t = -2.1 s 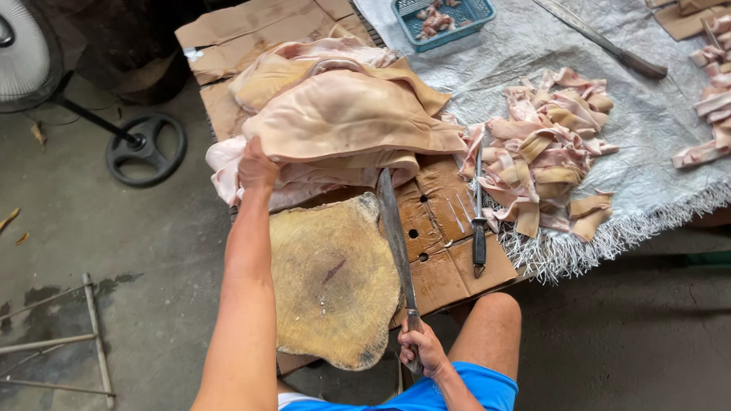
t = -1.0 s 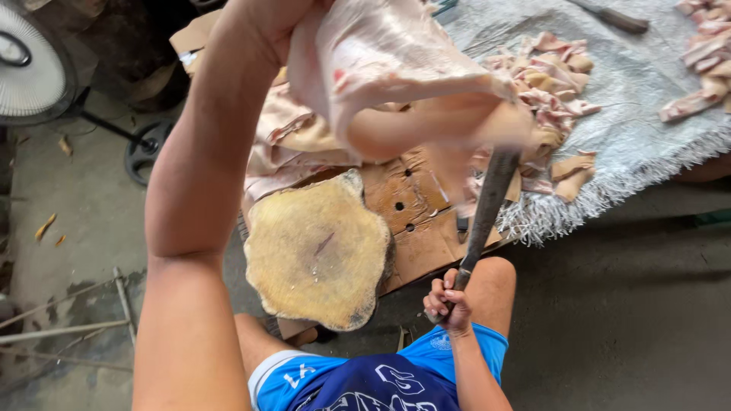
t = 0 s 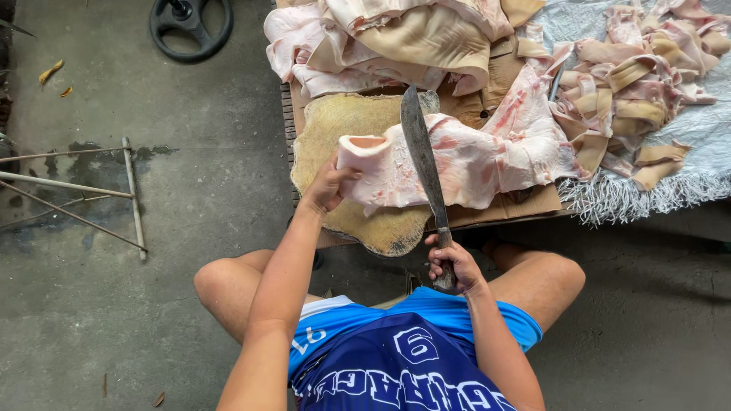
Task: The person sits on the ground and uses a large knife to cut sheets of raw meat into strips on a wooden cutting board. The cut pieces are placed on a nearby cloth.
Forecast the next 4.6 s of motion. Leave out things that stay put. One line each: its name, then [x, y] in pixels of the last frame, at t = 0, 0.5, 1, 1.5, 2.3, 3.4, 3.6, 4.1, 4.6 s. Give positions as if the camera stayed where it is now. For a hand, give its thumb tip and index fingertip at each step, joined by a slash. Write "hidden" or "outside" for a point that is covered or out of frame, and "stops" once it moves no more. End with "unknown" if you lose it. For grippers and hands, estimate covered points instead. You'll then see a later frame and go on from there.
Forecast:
large machete knife: [429, 180] [434, 149] [442, 143] [423, 177] [460, 132] [388, 157] [386, 169] [583, 138] [415, 179]
large sheet of pork skin: [463, 158] [457, 160] [458, 168] [451, 167] [495, 145] stops
folded flap of pork skin: hidden hidden hidden hidden [361, 180] [352, 178] [356, 179] [355, 182] [346, 176]
left hand: [357, 174]/[361, 144] [333, 198]/[332, 189] [329, 191]/[322, 173] [326, 196]/[314, 173] [319, 200]/[309, 179] [323, 193]/[309, 181] [325, 184]/[311, 172] [321, 187]/[309, 174] [318, 192]/[307, 177]
right hand: [437, 252]/[428, 240] [442, 245]/[459, 215] [450, 234]/[461, 200] [433, 242]/[437, 216] [444, 250]/[458, 232] [410, 236]/[410, 209] [405, 229]/[405, 201] [453, 250]/[452, 242] [439, 236]/[438, 209]

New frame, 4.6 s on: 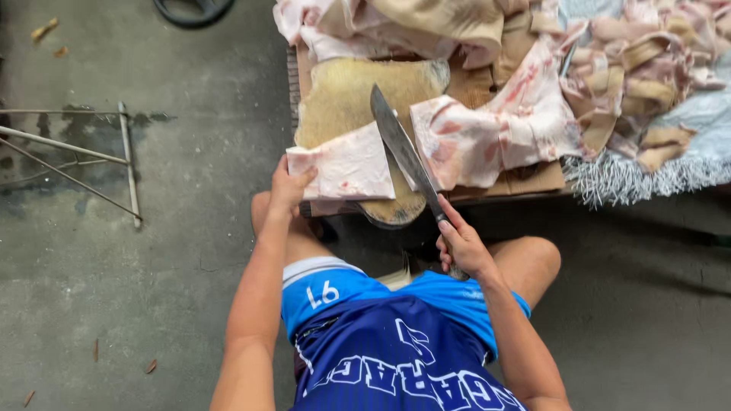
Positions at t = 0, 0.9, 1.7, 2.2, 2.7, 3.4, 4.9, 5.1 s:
large machete knife: [416, 171] [382, 158] [386, 178] [439, 144] [417, 151] [476, 162] [528, 163] [469, 164]
folded flap of pork skin: [345, 167] [354, 179] [350, 179] [357, 181] [361, 168] [345, 145] [332, 151] [333, 151]
pork skin strip: hidden [405, 150] [405, 150] [412, 144] [442, 141] [442, 141] hidden hidden
pork skin strip: hidden hidden [390, 161] [397, 154] [421, 145] [421, 145] hidden hidden
left hand: [317, 182]/[305, 167] [334, 180]/[317, 166] [327, 187]/[313, 168] [342, 194]/[328, 172] [377, 154]/[370, 156] [387, 169]/[426, 146] [315, 196]/[310, 201] [318, 185]/[308, 186]
right hand: [439, 229]/[438, 202] [410, 236]/[413, 211] [405, 244]/[404, 216] [446, 215]/[452, 187] [439, 226]/[440, 200] [471, 246]/[486, 218] [489, 237]/[515, 218] [456, 239]/[476, 212]

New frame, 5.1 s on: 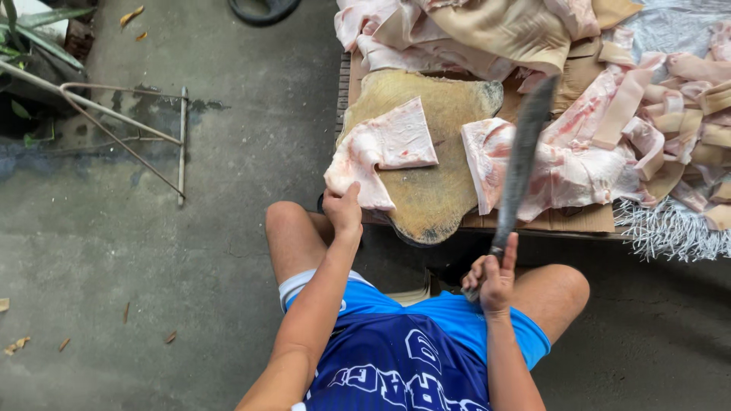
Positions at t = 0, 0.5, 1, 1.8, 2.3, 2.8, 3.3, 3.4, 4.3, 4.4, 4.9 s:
large machete knife: [515, 183] [474, 184] [471, 179] [510, 140] [455, 172] [420, 170] [414, 169] [419, 186] [435, 129] [576, 157] [453, 162]
folded flap of pork skin: [377, 151] [407, 115] [398, 177] [390, 175] [377, 193] [373, 188] [368, 184] [368, 198] [382, 186] stops
pork skin strip: hidden hidden hidden hidden [469, 157] [441, 142] [441, 142] [441, 142] [441, 142] [441, 142] hidden
left hand: [358, 182]/[347, 181] [402, 108]/[397, 92] [348, 179]/[356, 168] [335, 198]/[342, 184] [337, 198]/[346, 185] [337, 202]/[345, 187] [335, 201]/[344, 188] [335, 198]/[344, 184] [356, 189]/[361, 175] [356, 191]/[361, 176] [366, 184]/[369, 171]
right hand: [489, 257]/[515, 233] [473, 248]/[485, 222] [473, 244]/[485, 216] [481, 269]/[506, 240] [464, 237]/[474, 210] [426, 246]/[432, 217] [426, 253]/[427, 226] [433, 249]/[433, 224] [456, 263]/[468, 231] [473, 284]/[475, 265] [455, 238]/[465, 209]

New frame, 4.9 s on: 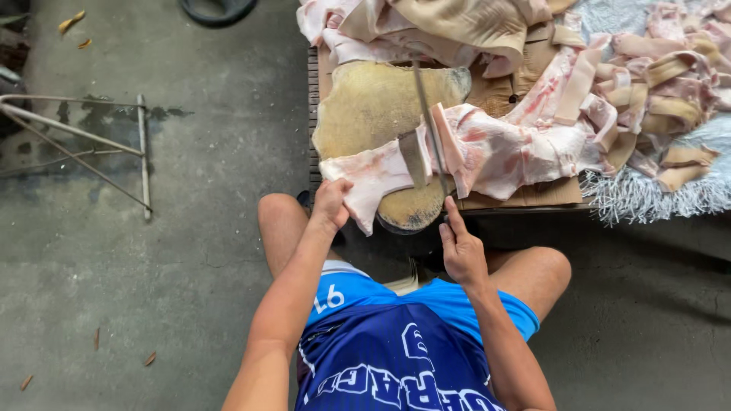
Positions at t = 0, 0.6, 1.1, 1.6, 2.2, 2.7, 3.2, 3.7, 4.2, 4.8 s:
large machete knife: [436, 151] [412, 127] [408, 166] [414, 142] [472, 132] [383, 176] [425, 180] [525, 167] [525, 181] [551, 189]
folded flap of pork skin: [365, 177] [372, 180] [358, 170] [372, 170] [366, 174] [359, 158] [386, 144] hidden hidden hidden
left hand: [349, 179]/[350, 165] [344, 174]/[345, 159] [343, 172]/[345, 159] [351, 163]/[350, 154] [322, 167]/[319, 157] [363, 170]/[345, 144] [392, 158]/[383, 142] [402, 189]/[479, 164] [438, 176]/[455, 146] [615, 23]/[585, 34]
right hand: [444, 226]/[451, 197] [444, 249]/[452, 214] [428, 239]/[431, 211] [429, 247]/[434, 223] [439, 261]/[450, 230] [404, 238]/[407, 211] [444, 261]/[451, 231] [504, 240]/[520, 217] [506, 241]/[522, 218] [527, 241]/[541, 223]

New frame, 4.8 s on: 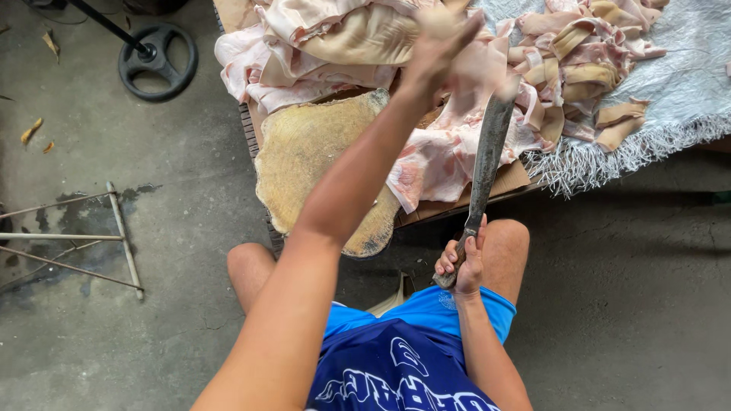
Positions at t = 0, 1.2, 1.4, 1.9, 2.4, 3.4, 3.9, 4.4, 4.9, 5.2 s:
large machete knife: [482, 183] [440, 178] [479, 178] [492, 169] [395, 182] [366, 139] [403, 137] [366, 186] [480, 141] [374, 194]
large sheet of pork skin: [457, 151] [457, 151] [454, 152] [443, 139] [355, 161] [351, 161] [354, 159] stops
left hand: [472, 27]/[462, 38] [418, 108]/[405, 93] [404, 170]/[380, 171] [395, 144]/[403, 139] [296, 190]/[299, 183] [287, 182]/[284, 176] [291, 183]/[288, 176] [284, 178]/[282, 175] [285, 183]/[284, 179] [288, 184]/[289, 181]
right hand: [472, 238]/[483, 216] [443, 241]/[453, 215] [475, 238]/[481, 215] [488, 235]/[493, 210] [411, 263]/[420, 229] [394, 240]/[401, 203] [421, 248]/[432, 208] [394, 248]/[392, 219] [424, 289]/[425, 271] [407, 267]/[405, 234]

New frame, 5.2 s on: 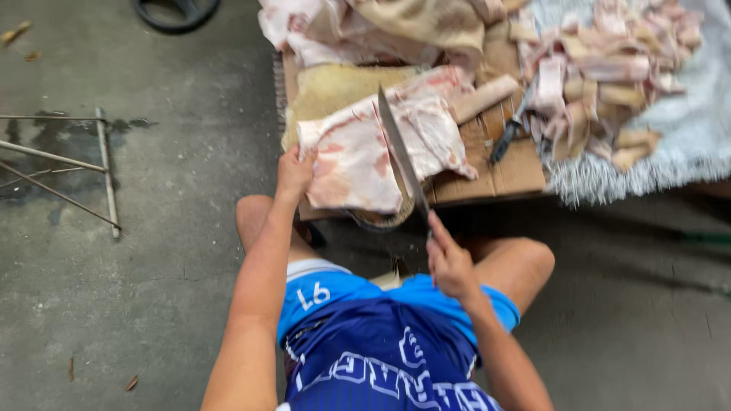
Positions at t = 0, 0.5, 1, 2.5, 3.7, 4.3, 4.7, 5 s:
large machete knife: [408, 171] [392, 154] [443, 106] [404, 135] [389, 155] [426, 116] [410, 157] [425, 138]
large sheet of pork skin: [386, 142] [382, 137] [484, 106] stops
square piece of pork skin: hidden hidden [344, 159] [370, 150] [353, 160] [346, 162] [337, 164] [353, 153]
pork skin strip: hidden hidden hidden hidden hidden [399, 133] [414, 128] [436, 115]
left hand: [315, 149]/[315, 147] [314, 153]/[313, 147] [310, 153]/[312, 148] [350, 142]/[333, 133] [315, 144]/[319, 137] [310, 144]/[312, 138] [309, 149]/[309, 142] [324, 148]/[320, 136]
right hand: [429, 247]/[431, 215] [406, 225]/[413, 192] [433, 228]/[455, 197] [414, 217]/[421, 188] [405, 220]/[406, 192] [427, 226]/[439, 195] [432, 220]/[437, 193] [437, 213]/[446, 183]

